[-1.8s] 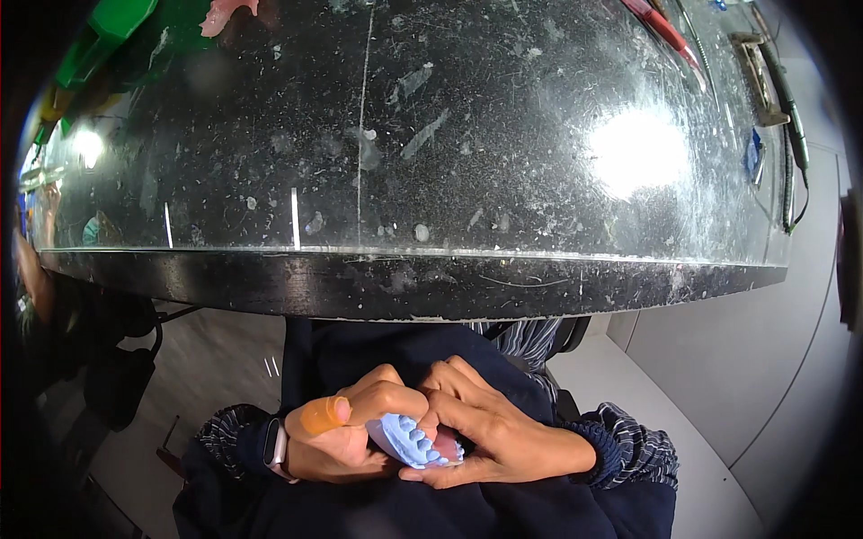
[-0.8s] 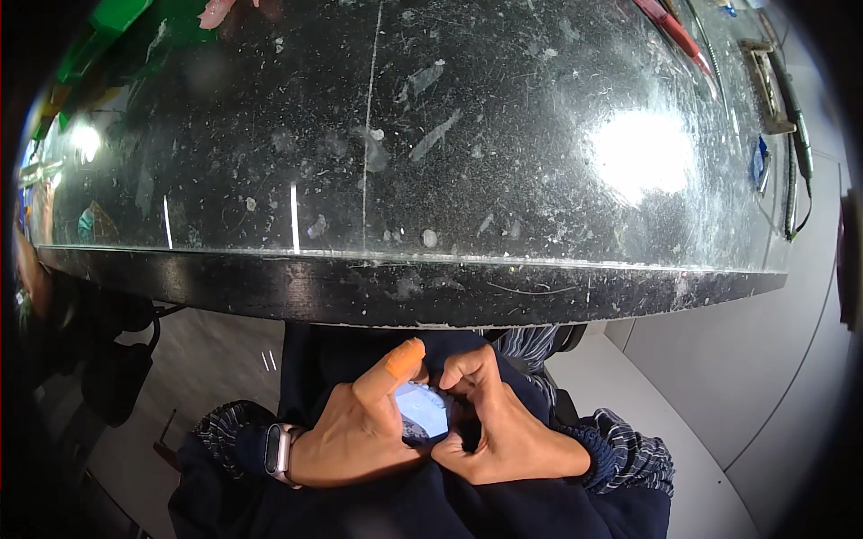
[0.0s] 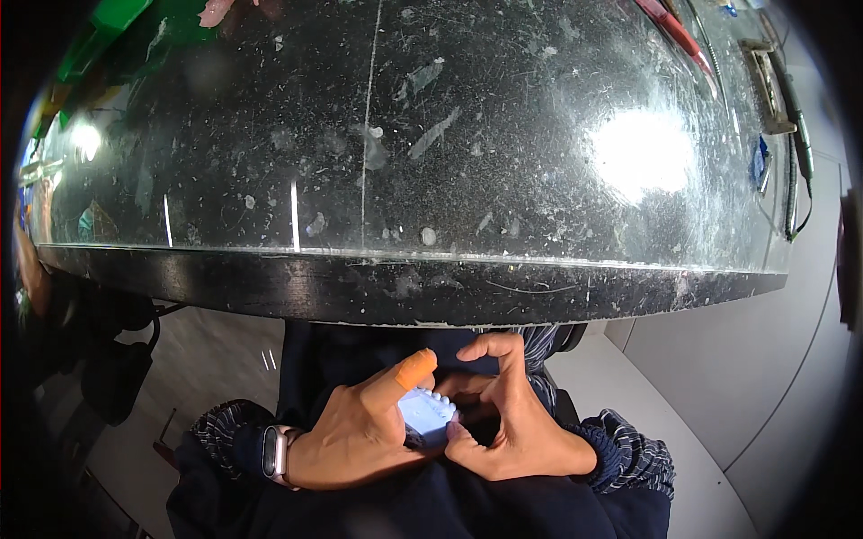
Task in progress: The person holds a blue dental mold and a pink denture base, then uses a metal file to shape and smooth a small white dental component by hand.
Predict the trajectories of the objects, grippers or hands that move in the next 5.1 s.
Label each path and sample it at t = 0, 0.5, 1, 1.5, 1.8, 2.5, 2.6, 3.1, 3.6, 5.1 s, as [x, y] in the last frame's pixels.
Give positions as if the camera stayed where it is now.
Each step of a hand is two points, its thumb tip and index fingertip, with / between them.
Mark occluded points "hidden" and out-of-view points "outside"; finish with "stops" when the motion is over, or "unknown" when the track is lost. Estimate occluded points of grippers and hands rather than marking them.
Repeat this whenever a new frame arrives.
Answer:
blue upper dental mold with full palate: [426, 415] [436, 424] [403, 448] [406, 452] [396, 398] [423, 406] [425, 407] [431, 411] [444, 422] [432, 407]
larger pink denture base: [453, 419] [446, 432] [437, 448] [441, 456] [437, 409] hidden hidden hidden hidden hidden
left hand: [449, 434]/[429, 353] [431, 441]/[452, 386] [452, 444]/[383, 406] [449, 457]/[429, 434] [442, 417]/[369, 336] [448, 423]/[415, 337] [449, 428]/[417, 341] [445, 437]/[433, 351] [438, 437]/[468, 374] [447, 434]/[437, 344]
right hand: [446, 432]/[462, 355] [459, 431]/[462, 368] [423, 465]/[435, 416] [422, 471]/[423, 434] [435, 433]/[450, 367] [444, 433]/[460, 378] [443, 428]/[458, 374] [451, 419]/[472, 354] [462, 426]/[476, 367] [452, 431]/[457, 364]

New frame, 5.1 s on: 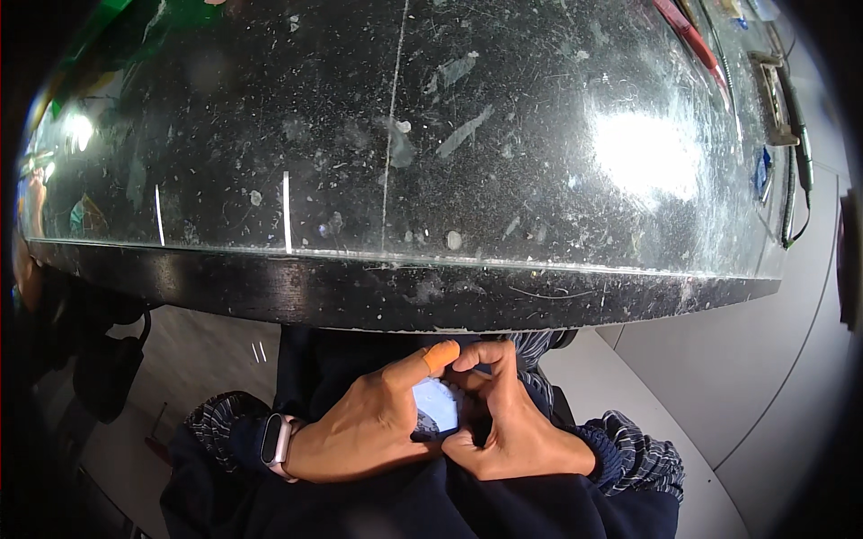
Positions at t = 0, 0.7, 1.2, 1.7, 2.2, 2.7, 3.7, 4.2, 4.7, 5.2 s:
blue upper dental mold with full palate: [436, 407] [416, 442] [409, 432] [400, 418] [379, 460] [393, 468] [318, 23] [305, 37] [553, 362] [440, 63]
larger pink denture base: hidden [449, 436] [449, 431] [454, 430] [716, 398] [656, 425] [693, 407] [713, 393] [754, 205] [714, 232]
left hand: [449, 434]/[441, 343] [435, 432]/[437, 416] [443, 437]/[425, 405] [443, 442]/[347, 377] [487, 479]/[162, 304] [507, 482]/[194, 329] [323, 145]/[183, 5] unknown
right hand: [455, 431]/[461, 363] [416, 474]/[429, 430] [417, 471]/[426, 417] [450, 465]/[443, 418] [696, 462]/[657, 378] [674, 481]/[596, 425] [704, 449]/[639, 396] [767, 417]/[668, 393] [782, 238]/[722, 184] [787, 186]/[586, 217]

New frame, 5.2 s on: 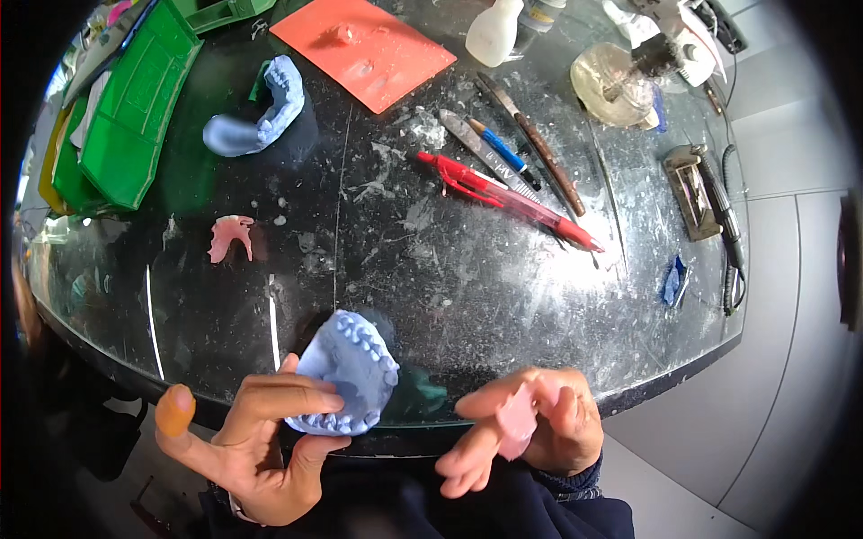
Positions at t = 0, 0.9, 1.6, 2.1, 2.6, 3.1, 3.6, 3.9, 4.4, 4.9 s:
larger pink denture base: [516, 419] [431, 512] [437, 516] [442, 515] [439, 513] [447, 516] [443, 517] [439, 508] [436, 520] [445, 526]
left hand: [348, 423]/[173, 366] outside/[209, 431] outside/[415, 468] outside/[426, 494] outside/[420, 492] outside/[419, 497] outside/[428, 507] [419, 538]/[422, 492] outside/[416, 492] outside/[428, 503]
right hand: [581, 388]/[447, 404] [461, 465]/[465, 514] [469, 474]/[427, 503] [482, 472]/[419, 506] [474, 466]/[407, 510] [483, 464]/[413, 498] [486, 475]/[420, 497] [491, 463]/[408, 491] [482, 469]/[414, 497] [483, 473]/[416, 503]

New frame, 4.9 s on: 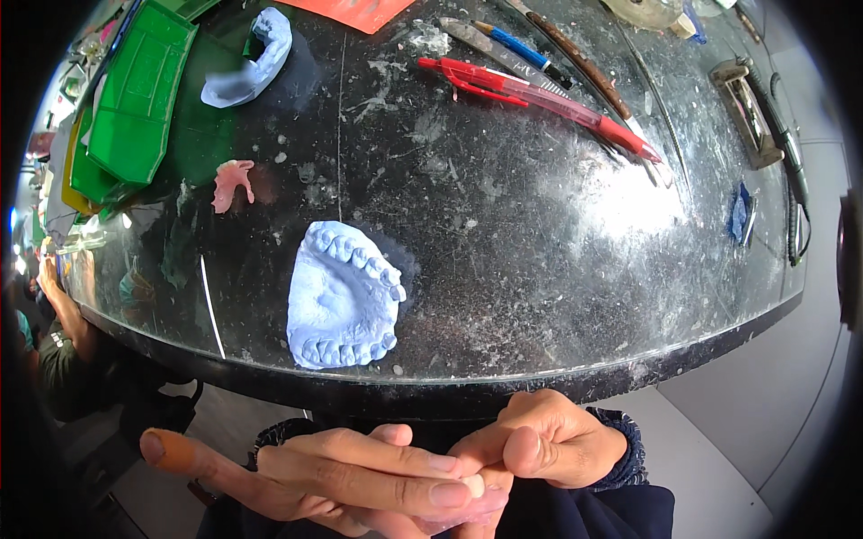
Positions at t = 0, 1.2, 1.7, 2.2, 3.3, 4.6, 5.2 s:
larger pink denture base: [465, 508] [427, 506] [420, 504] [441, 495] [247, 335] [248, 275] [242, 278]
red pen: [543, 102] [543, 102] [543, 102] [543, 102] [520, 90] [552, 128] [531, 193]
left hand: [437, 525]/[443, 480] [392, 517]/[410, 461] [361, 490]/[380, 457] [403, 506]/[412, 466] [239, 371]/[93, 270] [236, 331]/[208, 300] [230, 332]/[202, 301]
right hand: [519, 444]/[442, 476] [496, 461]/[432, 471] [498, 469]/[432, 472] [494, 478]/[441, 455] [604, 107]/[600, 92] [538, 92]/[558, 76] [549, 105]/[595, 93]

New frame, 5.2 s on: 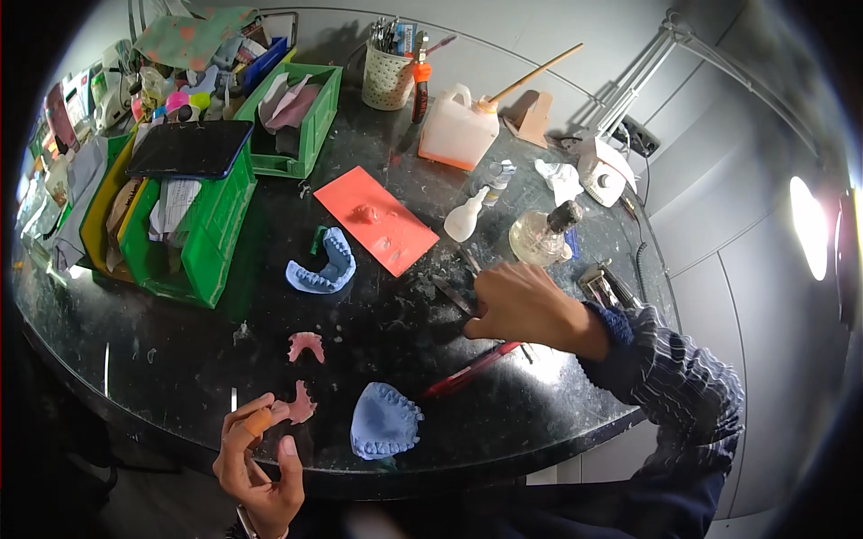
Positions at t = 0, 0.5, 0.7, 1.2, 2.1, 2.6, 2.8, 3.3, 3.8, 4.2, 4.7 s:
red pen: [469, 371] [483, 410] stops
flat metal file: [454, 296] [460, 282] [460, 283] [468, 357] [403, 418] [334, 469] [357, 503] [361, 512] [365, 520] [380, 506] [374, 519]
crumpled white tissue: [558, 179] [558, 179] [558, 179] [558, 179] [558, 179] [515, 285] [484, 347] [387, 502] [391, 492] [437, 482] [407, 479]
left hand: [288, 438]/[272, 414] [286, 445]/[268, 419] [284, 442]/[273, 416] [295, 445]/[269, 417] [415, 476]/[324, 382] [325, 515]/[266, 421] [345, 534]/[310, 462] outside/[346, 506] [359, 531]/[340, 507] [359, 534]/[336, 506] [359, 538]/[340, 509]
right hand: [480, 324]/[504, 314] [488, 302]/[501, 296] [490, 312]/[497, 301] [502, 398]/[498, 375] [607, 283]/[591, 274] [569, 185]/[561, 177] [626, 166]/[618, 155] [434, 523]/[423, 510] [422, 499]/[416, 491] [462, 488]/[454, 486] [432, 497]/[420, 477]

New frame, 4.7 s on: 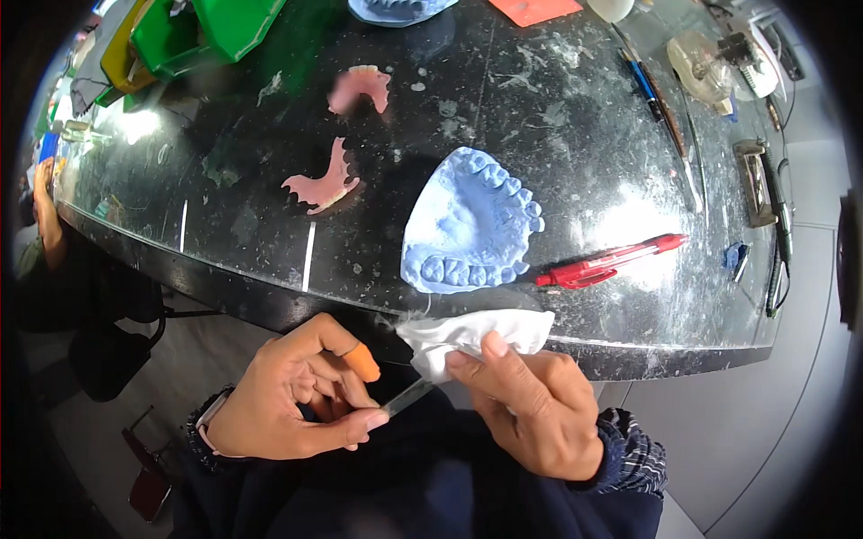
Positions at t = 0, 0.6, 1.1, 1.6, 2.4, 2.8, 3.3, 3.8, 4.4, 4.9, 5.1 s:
flat metal file: [407, 396] [410, 377] [428, 381] [444, 380] [454, 381] [453, 378] [456, 379] [455, 378] stops
crumpled white tissue: [472, 340] [774, 191] [751, 182] stops
thin metal carving tool: [696, 151] [696, 151] [729, 154] [664, 240] [476, 390] [484, 376] [449, 414] [477, 389] [485, 377] [455, 393] [501, 361]
left hand: [378, 421]/[363, 371] [374, 410]/[357, 346] [380, 433]/[371, 357] [398, 420]/[364, 385] [418, 426]/[363, 417] [416, 423]/[364, 412] [413, 421]/[370, 403] [410, 422]/[370, 403] stops
right hand: [502, 378]/[501, 342] [801, 236]/[800, 225] [700, 133]/[700, 132] [641, 367]/[662, 330] [513, 422]/[493, 404] [521, 421]/[493, 379] [508, 437]/[469, 405] [522, 423]/[493, 383] [521, 407]/[501, 394] [517, 408]/[488, 394] [536, 393]/[519, 381]

